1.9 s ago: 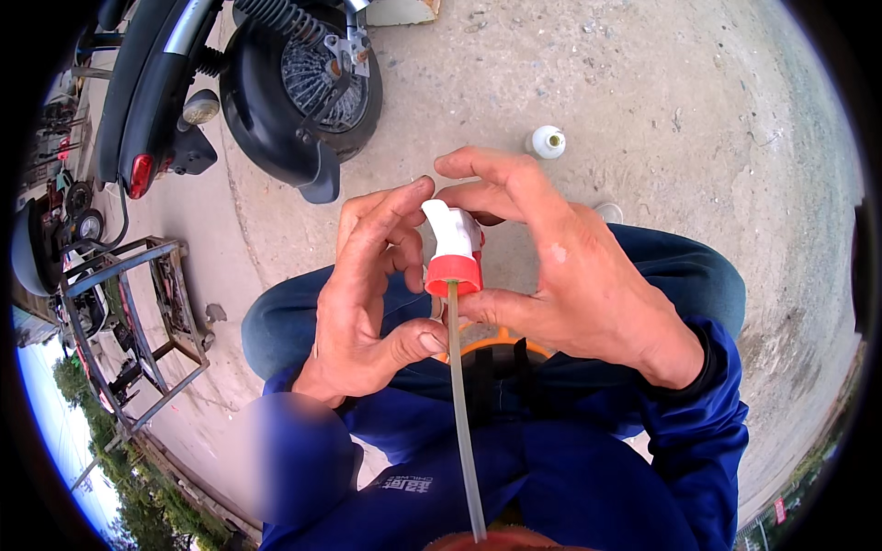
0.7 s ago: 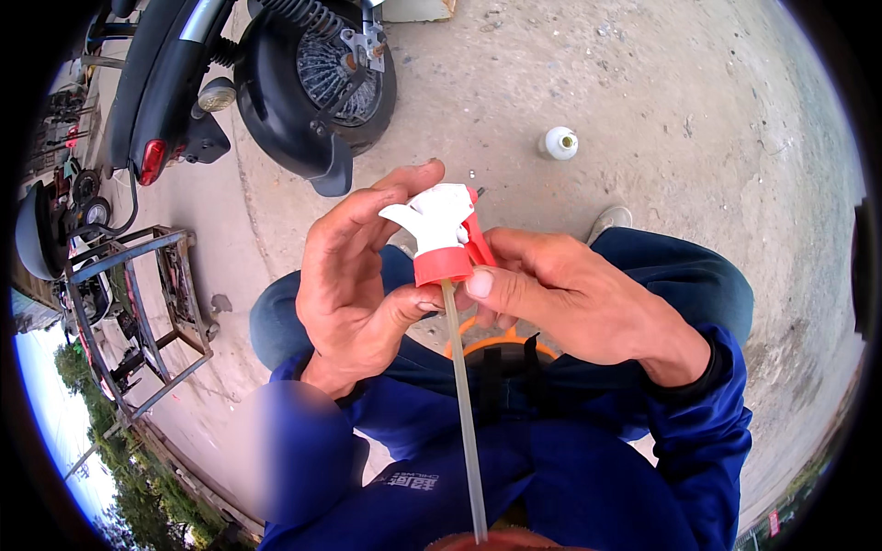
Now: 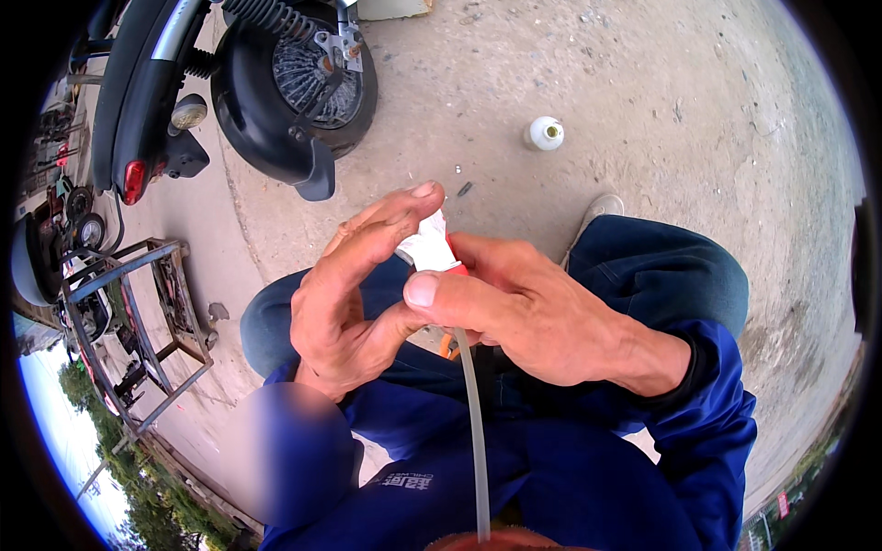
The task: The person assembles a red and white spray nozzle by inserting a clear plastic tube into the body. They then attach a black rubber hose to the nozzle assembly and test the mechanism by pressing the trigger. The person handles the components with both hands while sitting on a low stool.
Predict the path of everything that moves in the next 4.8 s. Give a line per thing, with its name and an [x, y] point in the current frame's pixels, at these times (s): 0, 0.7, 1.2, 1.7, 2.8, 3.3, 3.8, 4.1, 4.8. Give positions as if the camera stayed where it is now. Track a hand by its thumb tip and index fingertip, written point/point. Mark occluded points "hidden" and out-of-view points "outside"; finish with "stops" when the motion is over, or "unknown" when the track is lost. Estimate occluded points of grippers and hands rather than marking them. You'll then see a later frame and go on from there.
red and white spray nozzle: [434, 252] [437, 244] [434, 241] [402, 182] [415, 214] [392, 196] [403, 215] [396, 225] [340, 228]
clear plastic tube: [475, 420] [473, 424] [475, 422] [455, 212] [533, 132] [508, 99] [539, 198] [444, 224] [484, 194]
left hand: [455, 320]/[405, 218] [447, 307]/[397, 219] [447, 307]/[391, 219] [402, 195]/[371, 133] [387, 179]/[401, 144] [384, 176]/[376, 143] [428, 230]/[422, 188] [414, 251]/[408, 199] [333, 238]/[345, 181]
right hand: [421, 281]/[443, 310] [419, 282]/[426, 285] [421, 292]/[438, 296] [458, 153]/[431, 207] [447, 203]/[438, 183] [478, 199]/[486, 189] [467, 229]/[466, 218] [446, 233]/[455, 238] [465, 212]/[454, 191]

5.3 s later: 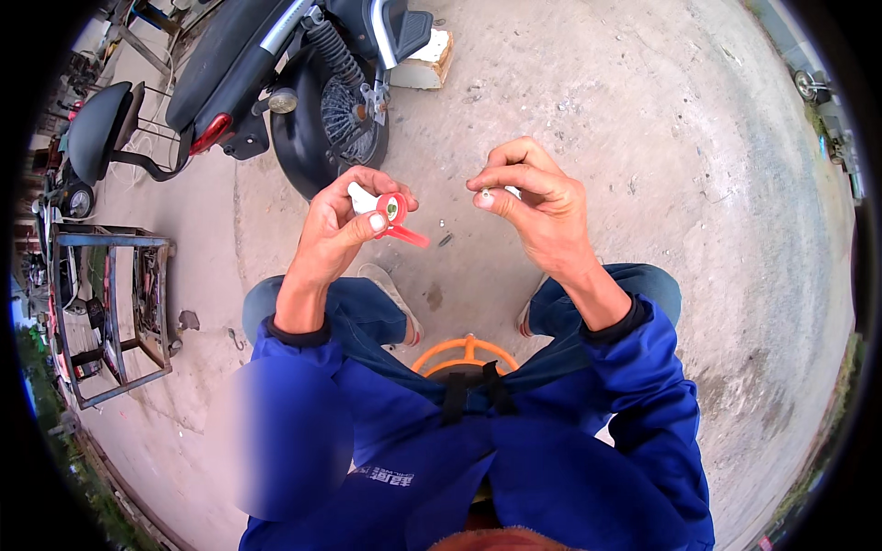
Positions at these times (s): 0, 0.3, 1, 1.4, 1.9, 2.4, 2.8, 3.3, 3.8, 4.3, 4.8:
red and white spray nozzle: [383, 211] [387, 211] [395, 217] [395, 221] [389, 216] [361, 220] [362, 228] [377, 215] [401, 208] [406, 213] [412, 209]
clear plastic tube: [488, 196] [498, 226] [587, 244] [582, 295] [544, 279] [492, 235] [466, 205] [444, 221] [480, 193] [468, 198] [473, 204]
left hand: [385, 218]/[392, 185] [390, 221]/[393, 189] [395, 228]/[399, 198] [395, 233]/[400, 204] [372, 220]/[396, 197] [330, 217]/[367, 194] [330, 231]/[364, 205] [347, 211]/[381, 191] [392, 187]/[413, 168] [396, 188]/[418, 169] [405, 183]/[424, 172]
right hand: [478, 202]/[473, 185] [482, 254]/[483, 237] [619, 150]/[596, 151] [606, 191]/[574, 201] [587, 169]/[559, 179] [494, 185]/[489, 190] [466, 217]/[470, 206] [457, 229]/[461, 218] [460, 211]/[464, 200] [442, 217]/[453, 203] [437, 224]/[449, 213]

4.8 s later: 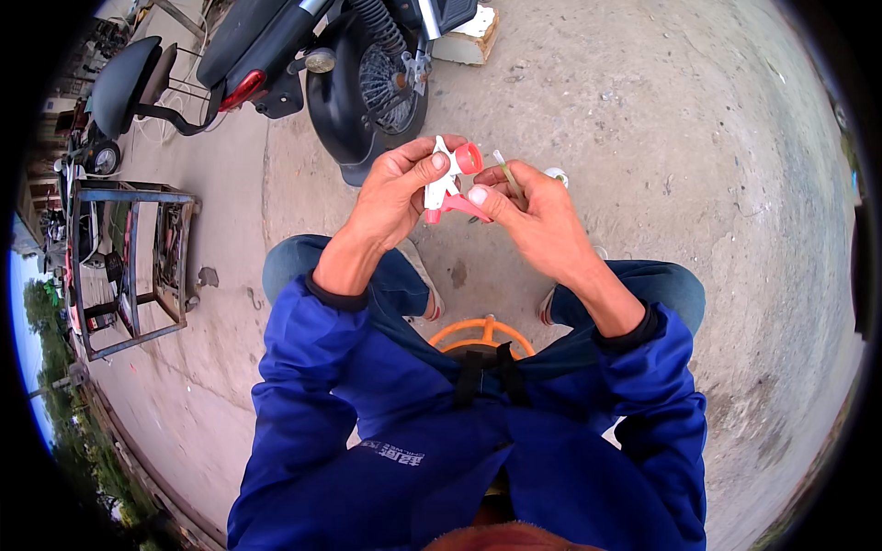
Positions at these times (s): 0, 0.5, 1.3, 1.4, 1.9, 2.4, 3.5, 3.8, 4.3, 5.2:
red and white spray nozzle: [448, 179] [440, 173] [450, 195] [453, 189] [477, 147] [472, 150] [461, 156] [461, 149] [458, 149] [437, 147]
clear plastic tube: [511, 180] [499, 195] [480, 190] [483, 187] [515, 156] [502, 166] [502, 175] [496, 156] [498, 162] [579, 136]
left hand: [443, 152]/[463, 143] [426, 145]/[446, 141] [448, 157]/[467, 162] [445, 151]/[464, 156] [447, 164]/[438, 173] [450, 160]/[451, 168] [462, 182]/[475, 167] [452, 165]/[473, 161] [428, 147]/[461, 151] [416, 144]/[457, 152]
right hand: [472, 196]/[485, 187] [458, 210]/[465, 207] [473, 231]/[481, 172] [476, 221]/[489, 167] [479, 185]/[514, 148] [481, 186]/[507, 151] [469, 192]/[502, 158] [461, 205]/[497, 142] [462, 195]/[487, 143] [592, 93]/[569, 103]

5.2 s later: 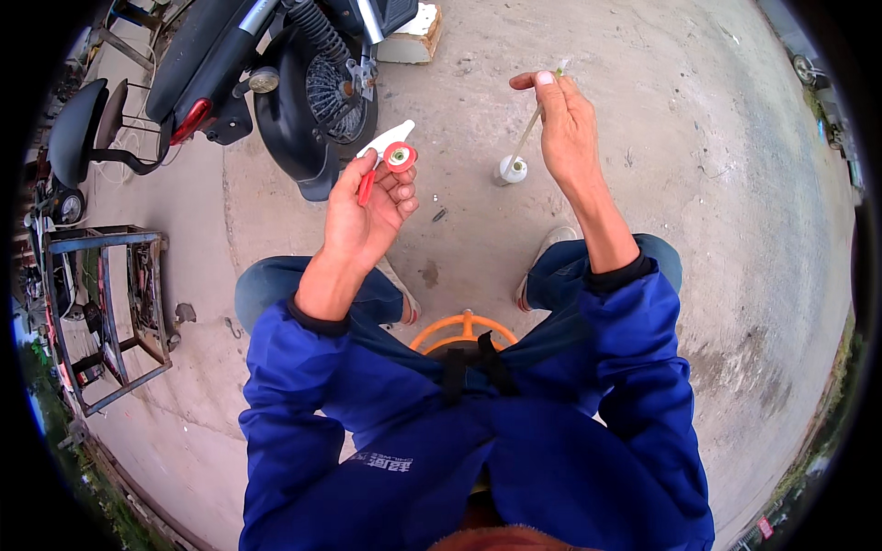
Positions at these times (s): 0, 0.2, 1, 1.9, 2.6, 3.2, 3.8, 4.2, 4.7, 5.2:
red and white spray nozzle: [389, 152] [386, 147] [366, 138] [372, 143] [367, 143] [369, 139] [370, 135] [383, 138] [352, 143] [316, 147]
clear plastic tube: [532, 121] [532, 123] [537, 153] [524, 167] [524, 166] [524, 167] [541, 158] [544, 153] [397, 9] [202, 98]
left hand: [367, 151]/[409, 154] [364, 148]/[404, 150] [343, 143]/[384, 141] [350, 146]/[388, 144] [347, 146]/[381, 147] unknown
right hand: [540, 77]/[518, 89] [541, 89]/[525, 105] [539, 143]/[540, 145] [521, 168]/[524, 165] [527, 168]/[528, 165] [524, 166]/[526, 166] [555, 149]/[557, 148] [571, 142]/[578, 142] [477, 40]/[476, 34] [245, 63]/[251, 58]

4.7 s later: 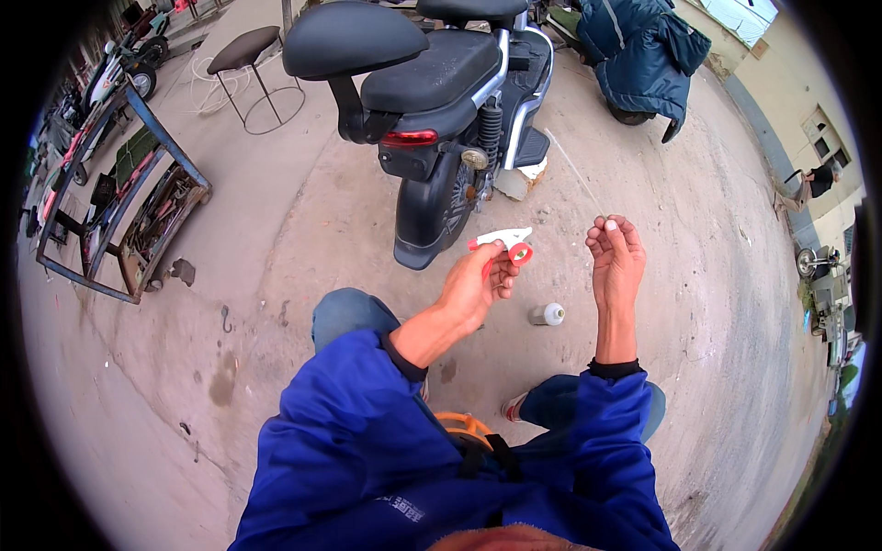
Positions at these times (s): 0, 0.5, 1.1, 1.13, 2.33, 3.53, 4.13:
red and white spray nozzle: [504, 244] [472, 230] [449, 219] [450, 219] [452, 218] [520, 248] [533, 250]
clear plastic tube: [576, 174] [420, 125] [407, 124] [406, 125] [400, 139] hidden hidden
left hand: [497, 245]/[513, 253] [468, 232]/[485, 240] [443, 220]/[463, 229] [443, 220]/[463, 229] [443, 219]/[463, 227] [511, 234]/[529, 245] [525, 234]/[542, 247]
right hand: [612, 222]/[610, 217] [482, 137]/[482, 136] [457, 132]/[458, 130] [455, 133]/[455, 131] [448, 131]/[452, 132] [541, 252]/[535, 238] [553, 255]/[543, 241]

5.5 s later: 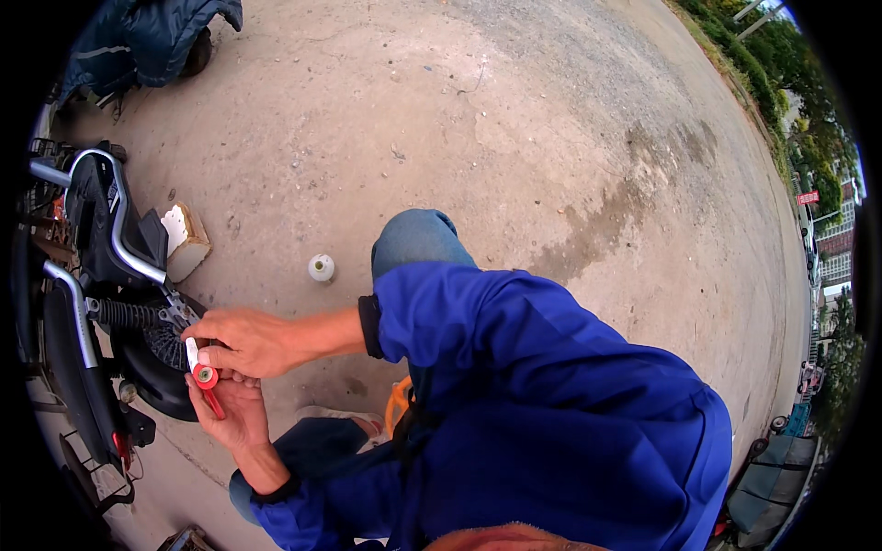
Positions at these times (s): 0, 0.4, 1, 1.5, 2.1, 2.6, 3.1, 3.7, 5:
red and white spray nozzle: [201, 372] [203, 368] [202, 354] [204, 351] [208, 350] [209, 346] [210, 341] [209, 357] [203, 384]
left hand: [189, 375]/[203, 346] [194, 371]/[207, 342] [189, 374]/[203, 342] [192, 369]/[218, 333] [196, 364]/[221, 325] [202, 362]/[227, 326] [206, 359]/[237, 330] [201, 364]/[217, 334] [181, 405]/[192, 356]
right hand: [206, 358]/[194, 339] [207, 361]/[201, 353] [227, 384]/[201, 332] [241, 390]/[201, 332] [247, 394]/[196, 336] [236, 384]/[199, 337] [239, 385]/[200, 330] [226, 360]/[212, 341] [235, 369]/[219, 362]

